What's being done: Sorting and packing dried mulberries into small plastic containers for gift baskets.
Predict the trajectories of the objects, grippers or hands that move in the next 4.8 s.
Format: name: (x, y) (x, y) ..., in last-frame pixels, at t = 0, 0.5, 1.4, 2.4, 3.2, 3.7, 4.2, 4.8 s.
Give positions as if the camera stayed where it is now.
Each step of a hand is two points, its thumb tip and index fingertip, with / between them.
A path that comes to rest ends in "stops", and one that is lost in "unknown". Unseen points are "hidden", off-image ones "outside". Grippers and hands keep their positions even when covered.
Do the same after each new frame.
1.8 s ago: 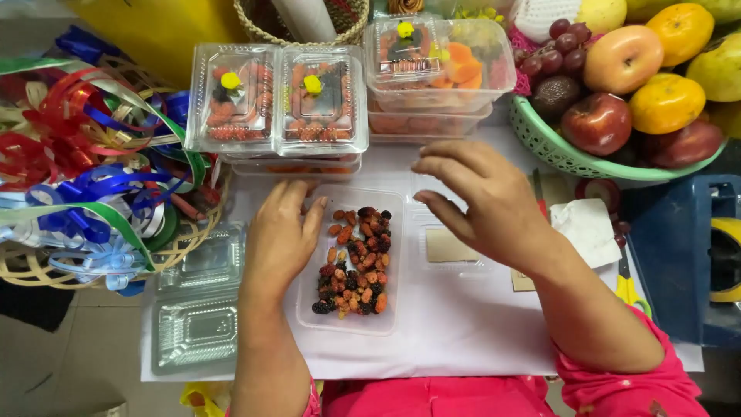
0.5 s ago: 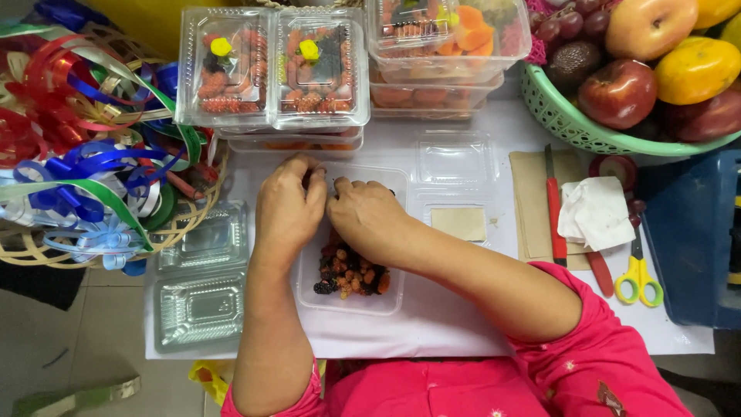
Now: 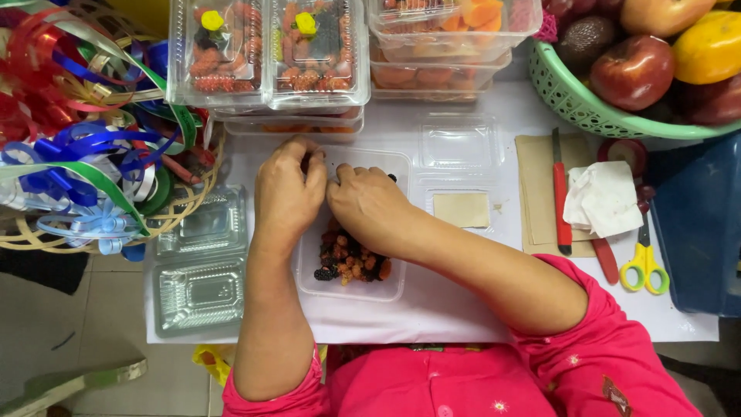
bunch of orange-red mulberries: hidden hidden (429, 183) (437, 204) stops
small green mulberry stem: hidden hidden hidden (455, 220) (478, 197) (496, 178) hidden hidden
right hand: (351, 196)/(345, 193) (347, 196)/(341, 195) (433, 193)/(421, 174) (468, 218)/(468, 204) (462, 209)/(462, 207) (505, 183)/(503, 177) (679, 172)/(677, 147) (475, 242)/(469, 208)

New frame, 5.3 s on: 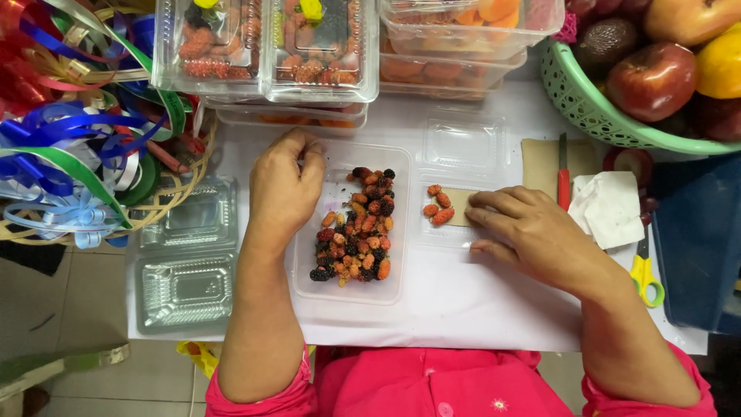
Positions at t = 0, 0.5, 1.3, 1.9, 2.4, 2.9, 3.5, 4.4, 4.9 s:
bunch of dark red and orange mulberries: hidden hidden hidden hidden hidden (407, 194) (461, 211) hidden hidden
right hand: (471, 245)/(468, 215) (397, 237)/(399, 234) (335, 218)/(340, 217) (339, 221)/(336, 213) (341, 215)/(336, 200) (414, 208)/(415, 195) (466, 229)/(470, 212) (386, 219)/(382, 231) (376, 211)/(355, 217)

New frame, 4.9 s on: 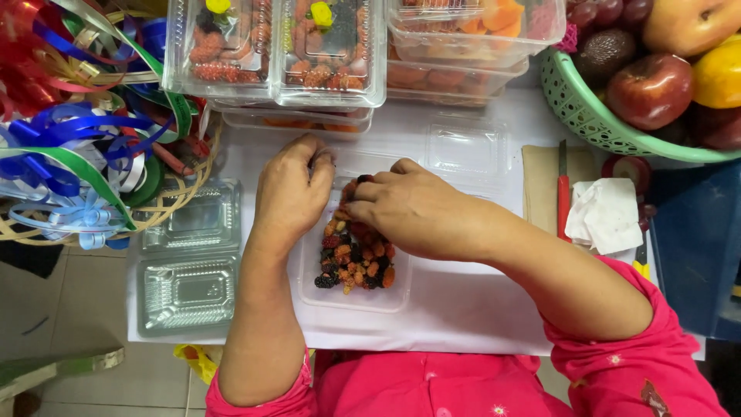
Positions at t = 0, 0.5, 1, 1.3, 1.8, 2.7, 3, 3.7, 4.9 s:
bunch of orange and red mulberries: hidden hidden hidden hidden hidden (434, 202) (466, 221) (456, 234) (456, 234)
right hand: (382, 214)/(360, 219) (389, 216)/(376, 219) (352, 202)/(340, 202) (348, 210)/(342, 210) (343, 214)/(342, 216) (440, 205)/(439, 197) (470, 227)/(472, 218) (488, 214)/(490, 204) (467, 232)/(469, 225)

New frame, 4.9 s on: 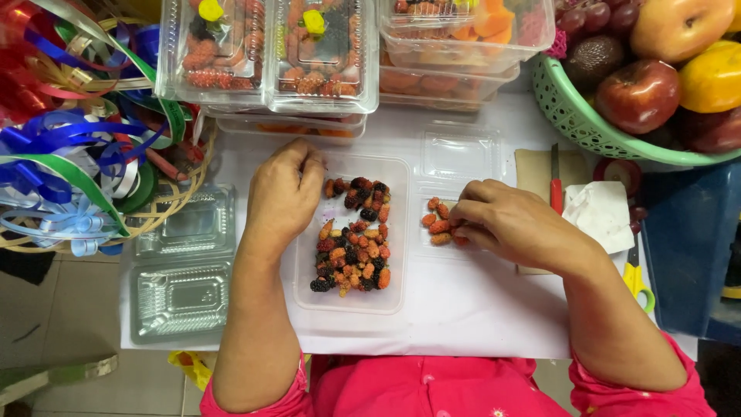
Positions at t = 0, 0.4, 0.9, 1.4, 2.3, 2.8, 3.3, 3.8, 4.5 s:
bunch of orange mulberries: hidden hidden hidden hidden hidden hidden (331, 208) (455, 204) (452, 201)
right hand: (461, 235)/(463, 228) (451, 224)/(450, 218) (370, 246)/(377, 246) (343, 214)/(334, 216) (332, 220)/(329, 226) (333, 223)/(333, 229) (346, 220)/(344, 216) (461, 204)/(463, 195) (486, 216)/(488, 211)

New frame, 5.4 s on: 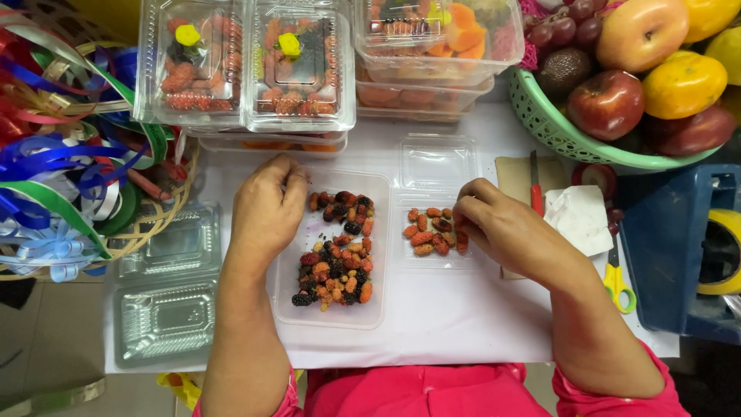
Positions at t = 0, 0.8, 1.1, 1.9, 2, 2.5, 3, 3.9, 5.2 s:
right hand: (463, 229)/(465, 223) (458, 212)/(464, 213) (457, 213)/(464, 213) (454, 208)/(463, 214) (458, 209)/(467, 212) (447, 225)/(451, 221) (448, 224)/(439, 220) (436, 221)/(433, 218) (458, 212)/(463, 203)

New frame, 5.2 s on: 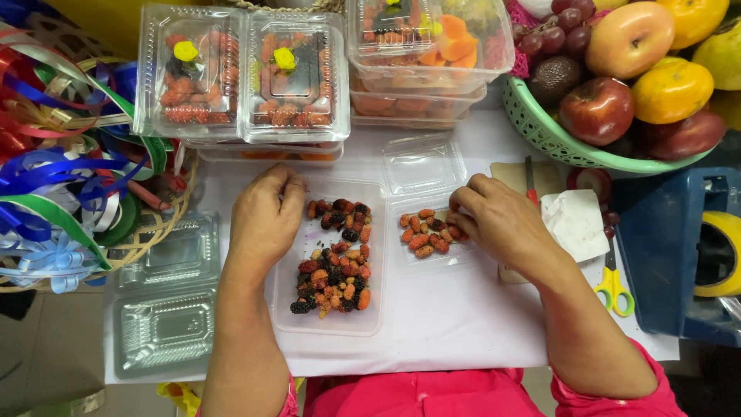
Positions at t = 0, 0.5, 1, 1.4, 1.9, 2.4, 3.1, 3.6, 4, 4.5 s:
bunch of dark red mulberries: hidden hidden hidden hidden hidden hidden (354, 230) (448, 207) (442, 213) (442, 213)
right hand: (455, 218)/(459, 209) (458, 217)/(463, 212) (456, 207)/(460, 201) (369, 252)/(376, 259) (339, 250)/(337, 255) (337, 240)/(335, 245) (371, 234)/(360, 225) (457, 210)/(455, 208) (454, 211)/(446, 208) (462, 219)/(462, 217)

